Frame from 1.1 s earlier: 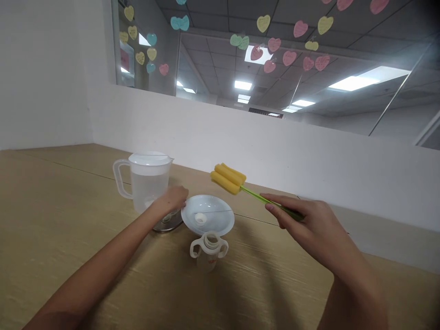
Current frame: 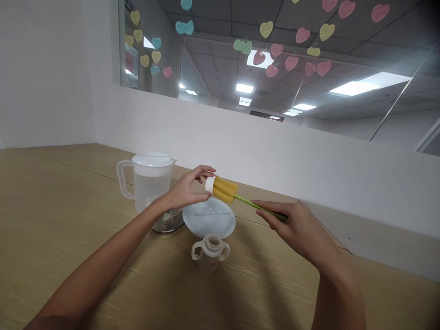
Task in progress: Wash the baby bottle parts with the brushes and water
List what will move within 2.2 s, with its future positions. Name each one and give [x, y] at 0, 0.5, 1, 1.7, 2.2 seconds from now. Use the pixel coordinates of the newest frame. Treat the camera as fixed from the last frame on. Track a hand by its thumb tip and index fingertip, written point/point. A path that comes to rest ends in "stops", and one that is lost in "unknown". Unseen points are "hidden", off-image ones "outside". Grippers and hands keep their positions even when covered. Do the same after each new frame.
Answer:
white bottle collar ring: [210, 185] [212, 190] [219, 195] [204, 192] [182, 196]
left hand: [210, 194]/[215, 173] [215, 181]/[217, 191] [220, 204]/[229, 191] [211, 202]/[218, 176] [180, 202]/[191, 187]

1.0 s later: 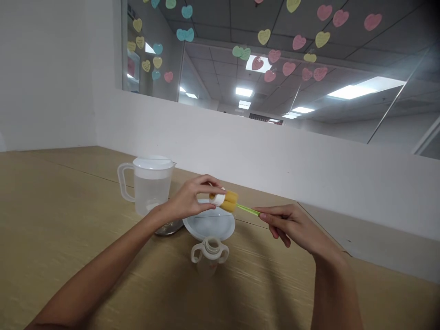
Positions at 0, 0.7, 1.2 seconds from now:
yellow sponge brush with green handle: [241, 206] [235, 205] [244, 197]
white bottle collar ring: [219, 197] [203, 194] [182, 199]
left hand: [219, 206]/[228, 193] [210, 204]/[218, 179] [180, 205]/[191, 190]

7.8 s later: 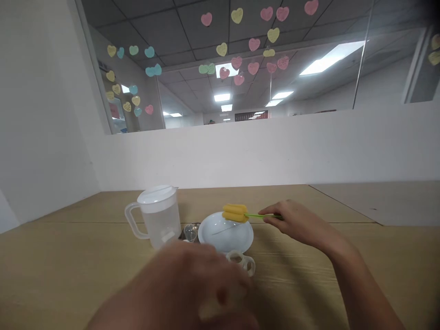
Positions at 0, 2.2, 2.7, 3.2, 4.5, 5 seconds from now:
yellow sponge brush with green handle: [249, 215] [261, 235] [261, 236] [261, 236] [259, 235] [271, 215]
right hand: [269, 218]/[258, 219] [263, 237]/[267, 239] [256, 208]/[257, 215] [251, 203]/[253, 211] [258, 233]/[258, 232] [277, 226]/[275, 226]

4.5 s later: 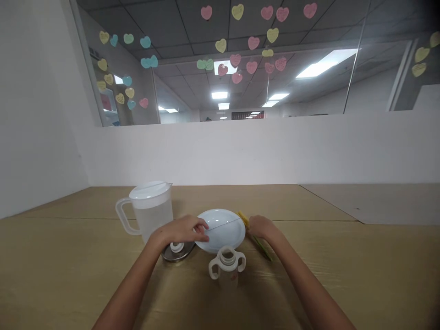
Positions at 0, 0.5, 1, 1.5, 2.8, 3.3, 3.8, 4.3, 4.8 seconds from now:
yellow sponge brush with green handle: [251, 232] [263, 213] [249, 178] [222, 208] [217, 213] [229, 215] [256, 203] [261, 209] [256, 220]
clear baby bottle with white handles: [228, 266] [230, 265] [210, 206] [195, 197] [209, 206] [197, 199] [202, 202] [216, 220] [242, 273]
left hand: [209, 240]/[209, 230] [230, 285]/[237, 260] [214, 217]/[212, 197] [196, 205]/[201, 188] [200, 215]/[215, 199] [194, 211]/[209, 198] [204, 213]/[216, 209] [223, 224]/[222, 209] [249, 295]/[253, 249]
right hand: [249, 230]/[250, 229] [268, 223]/[266, 224] [266, 193]/[256, 193] [245, 216]/[241, 230] [228, 217]/[219, 216] [248, 219]/[247, 233] [276, 205]/[271, 206] [268, 207]/[267, 211] unknown

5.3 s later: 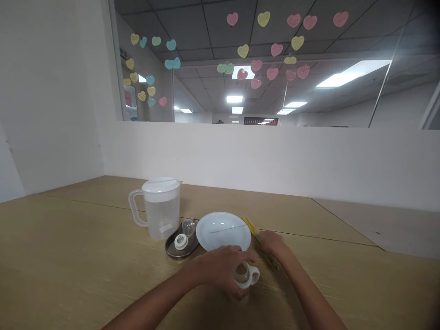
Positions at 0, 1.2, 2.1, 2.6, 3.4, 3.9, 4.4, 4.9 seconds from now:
thin wire straw brush: [228, 228] [228, 228] [229, 228] [228, 228] [228, 229] [230, 225] [235, 220] [256, 201]
clear bottle straw with disc and white weight: hidden hidden hidden hidden [194, 221] [192, 220] [195, 211] [207, 207]
left hand: [249, 302]/[257, 269] [195, 203]/[195, 206] [190, 223]/[193, 225] [194, 222]/[196, 222] [192, 222]/[191, 221] [188, 221]/[189, 221] [193, 213]/[193, 216] [207, 208]/[207, 211]
right hand: [262, 244]/[261, 246] [255, 221]/[254, 225] [253, 225]/[249, 225] [251, 224]/[249, 221] [253, 226]/[249, 226] [254, 223]/[250, 225] [260, 215]/[255, 216] [280, 201]/[282, 199]

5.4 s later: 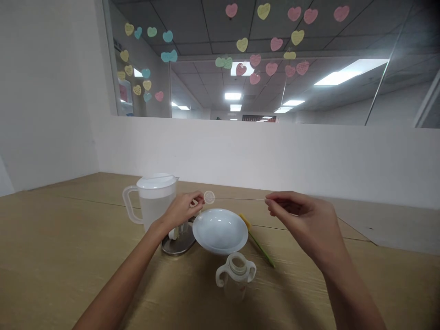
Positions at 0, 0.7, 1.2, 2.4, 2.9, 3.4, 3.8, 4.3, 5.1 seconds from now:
thin wire straw brush: [242, 199] [256, 194] [259, 195] [245, 204] [240, 207] [238, 209] [237, 210] [234, 210] [233, 211]
clear bottle straw with disc and white weight: [203, 204] [214, 203] [224, 209] [221, 210] [223, 213] [223, 213] [224, 214] stops
left hand: [202, 202]/[205, 204] [214, 204]/[218, 205] [226, 209]/[227, 214] [224, 209]/[223, 217] [226, 214]/[224, 222] [227, 215]/[224, 223] [227, 215]/[225, 224] [229, 217]/[226, 225] [229, 218]/[224, 230]
right hand: [267, 202]/[266, 202] [290, 184]/[293, 182] [276, 187]/[295, 176] [256, 194]/[271, 186] [249, 197]/[263, 188] [245, 199]/[258, 189] [243, 201]/[255, 191] [237, 205]/[250, 193] [235, 207]/[241, 198]

